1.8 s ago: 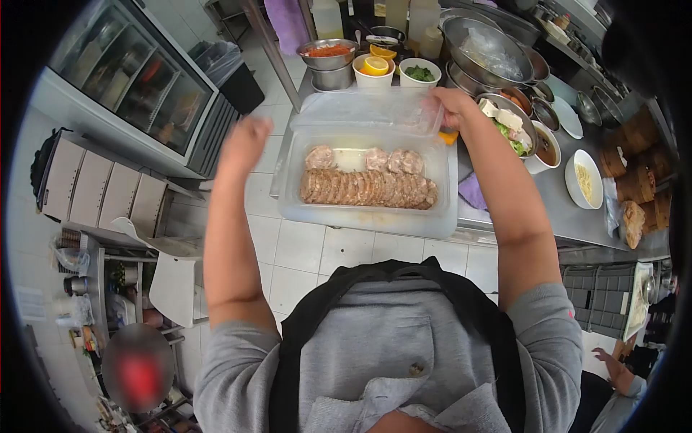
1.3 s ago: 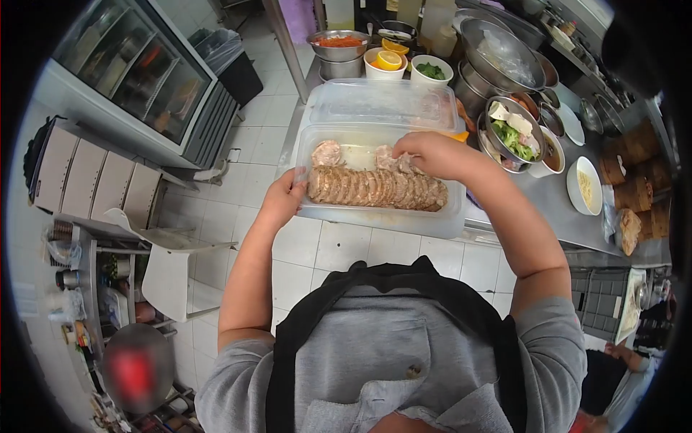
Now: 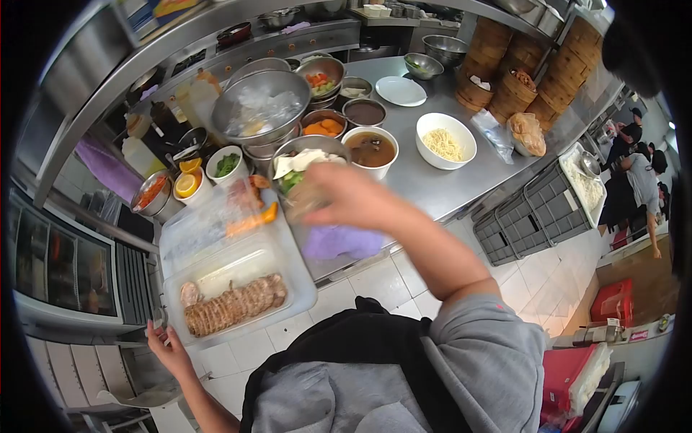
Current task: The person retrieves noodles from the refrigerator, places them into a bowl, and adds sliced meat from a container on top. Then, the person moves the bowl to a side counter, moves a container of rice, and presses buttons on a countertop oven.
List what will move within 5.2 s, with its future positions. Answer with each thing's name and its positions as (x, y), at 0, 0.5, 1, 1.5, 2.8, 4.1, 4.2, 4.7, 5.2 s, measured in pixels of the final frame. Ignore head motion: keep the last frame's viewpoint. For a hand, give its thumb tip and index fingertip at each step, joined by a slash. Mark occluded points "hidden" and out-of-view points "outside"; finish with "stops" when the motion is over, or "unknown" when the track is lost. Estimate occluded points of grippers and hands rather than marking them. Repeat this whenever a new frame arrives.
small bunch of pale meat slices: (306, 198) (448, 140) stops
single pale meat slice: (190, 292) (190, 292) (190, 292) (189, 294) (302, 178) (448, 147) stops
left hand: (170, 326)/(149, 317) (202, 307)/(196, 298) (196, 326)/(185, 315) (171, 299)/(172, 291) (306, 175)/(307, 157) (249, 298)/(245, 287) (201, 327)/(194, 318) (180, 338)/(168, 330) (188, 328)/(180, 319)
right hand: (312, 213)/(310, 180) (450, 141)/(445, 123) (449, 140)/(443, 130) (438, 120)/(436, 106) (463, 151)/(460, 146) (353, 238)/(344, 236) (308, 261)/(298, 257) (203, 304)/(195, 297) (215, 311)/(205, 304)

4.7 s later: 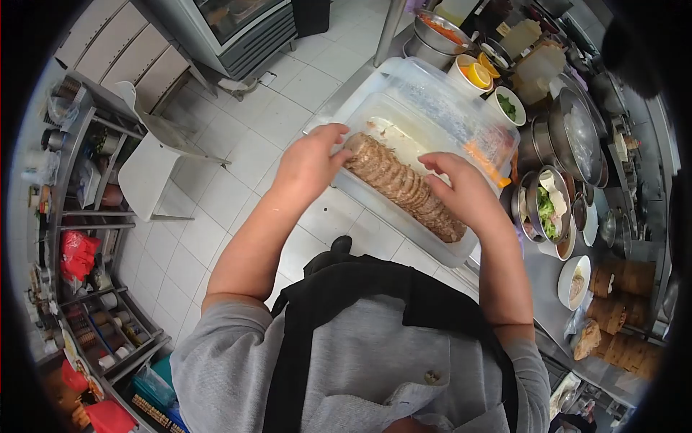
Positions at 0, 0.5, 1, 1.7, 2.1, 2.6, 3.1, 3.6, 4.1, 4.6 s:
small stack of brown meat slices: (357, 148) (357, 148) (361, 150) (368, 153) (373, 155) (396, 136) (418, 148) (448, 157) (579, 297) (584, 304)
left hand: (345, 154)/(341, 130) (360, 155)/(358, 136) (377, 147)/(376, 130) (361, 164)/(378, 138) (369, 153)/(387, 136) (402, 138)/(401, 113) (417, 158)/(413, 123) (384, 148)/(359, 121) (478, 167)/(484, 137) (582, 288)/(591, 278)
right hand: (434, 177)/(429, 160) (418, 186)/(412, 167) (462, 217)/(460, 196) (495, 261)/(495, 248) (475, 255)/(471, 240) (395, 165)/(410, 125) (418, 161)/(407, 138) (462, 155)/(439, 140) (583, 298)/(584, 283) (585, 307)/(587, 300)

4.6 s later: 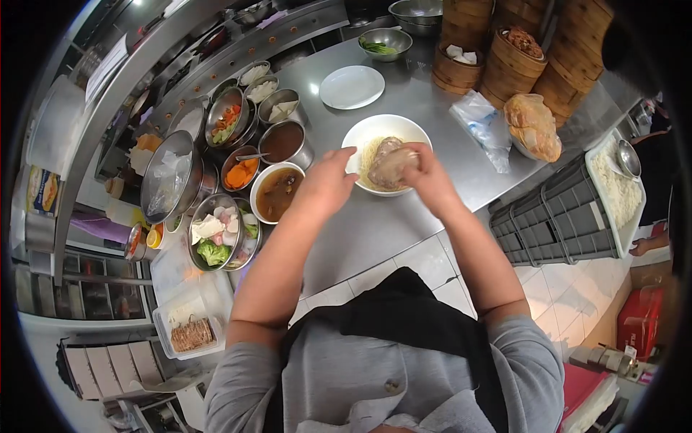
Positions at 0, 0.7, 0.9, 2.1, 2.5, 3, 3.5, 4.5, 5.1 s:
clear plastic container lid: (176, 275) (176, 275) (176, 275) (176, 275) (176, 275) (176, 275) (173, 266) (185, 322) (190, 318)
small stack of brown meat slices: (395, 168) (374, 169) (376, 168) (390, 157) (390, 164) (314, 235) hidden hidden hidden
left hand: (352, 177)/(349, 150) (363, 173)/(363, 164) (370, 170)/(366, 161) (398, 176)/(376, 152) (391, 178)/(373, 156) (232, 321)/(225, 321) (159, 374)/(156, 373) (157, 331)/(155, 323) (157, 324)/(163, 322)
right hand: (407, 163)/(405, 148) (386, 182)/(383, 165) (392, 177)/(394, 170) (400, 147)/(398, 129) (394, 144)/(392, 135) (287, 287)/(278, 280) (188, 251)/(187, 231) (206, 312)/(192, 296) (210, 314)/(204, 294)

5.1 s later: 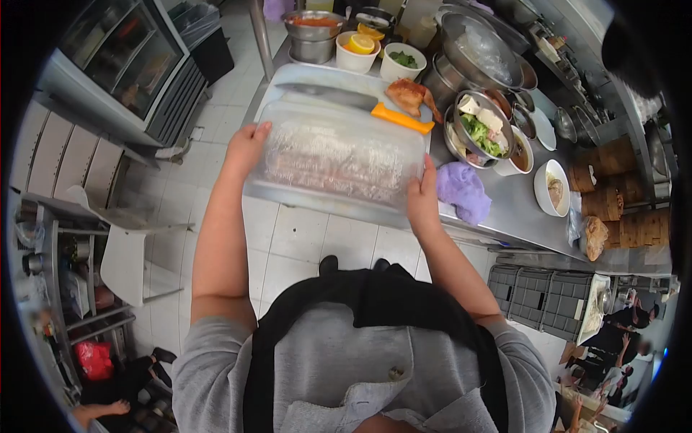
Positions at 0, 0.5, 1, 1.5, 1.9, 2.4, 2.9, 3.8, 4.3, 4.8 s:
clear plastic container lid: (338, 154) (328, 169) (321, 294) (380, 254) (398, 230) (405, 225) (405, 225) hidden hidden hidden
clear plastic container of sliced meat: (337, 165) (334, 184) (328, 306) (381, 260) (406, 227) (409, 225) (409, 225) hidden hidden hidden
purple cleaning cloth: (463, 192) (463, 192) (463, 192) (463, 192) (463, 192) (463, 192) (450, 182) (372, 196) (322, 196) (327, 208)
left hand: (269, 121)/(263, 128) (255, 177)/(254, 178) (265, 320)/(266, 308) (341, 292)/(335, 286) (367, 322)/(361, 321) (367, 322)/(363, 321) (363, 311)/(356, 305) (345, 337)/(330, 333) (343, 334)/(334, 329) (343, 329)/(334, 325)
right hand: (413, 175)/(425, 153) (408, 165)/(399, 150) (378, 286)/(365, 262) (411, 261)/(406, 258) (427, 235)/(422, 235) (438, 230)/(438, 231) (452, 212)/(458, 194) (359, 197)/(371, 189) (315, 204)/(317, 192) (329, 218)/(319, 210)

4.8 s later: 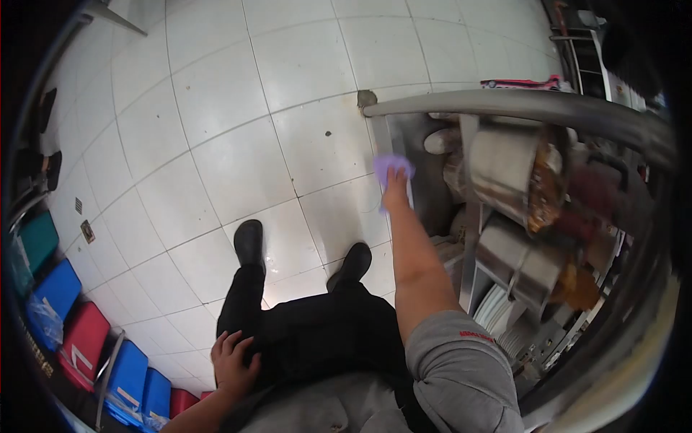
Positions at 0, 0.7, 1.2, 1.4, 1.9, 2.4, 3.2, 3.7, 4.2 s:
white bowl of noodles: (527, 420) (527, 420) (527, 420) (527, 420) (524, 424) outside outside outside outside
purple cleaning cloth: (394, 171) outside (560, 428) (556, 426) (556, 426) (556, 426) hidden hidden hidden
left hand: (256, 356)/(249, 339) (218, 312)/(229, 289) outside outside outside/(530, 425) outside outside outside outside

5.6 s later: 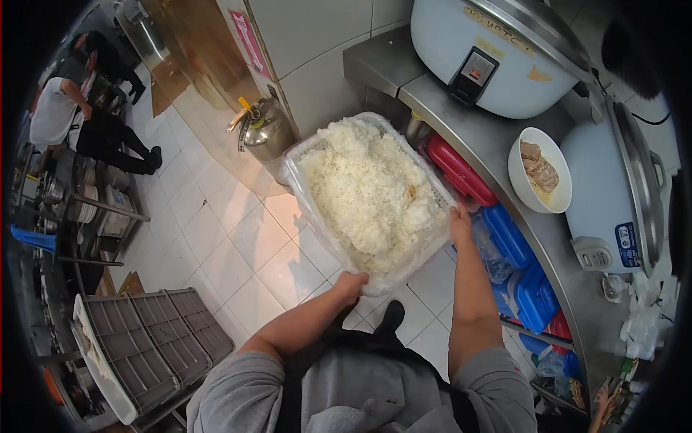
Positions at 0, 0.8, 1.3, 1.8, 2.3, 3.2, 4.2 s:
white plastic-lined tub of rice: (370, 200) (314, 216) (332, 196) (332, 196) (332, 196) (332, 196) hidden
large red plastic bin: hidden (364, 257) (427, 333) hidden hidden hidden hidden
left hand: (367, 275)/(367, 272) (226, 222)/(211, 207) (237, 170)/(231, 140) unknown
right hand: (451, 204)/(456, 198) (315, 304)/(322, 286) (539, 323)/(528, 299) unknown

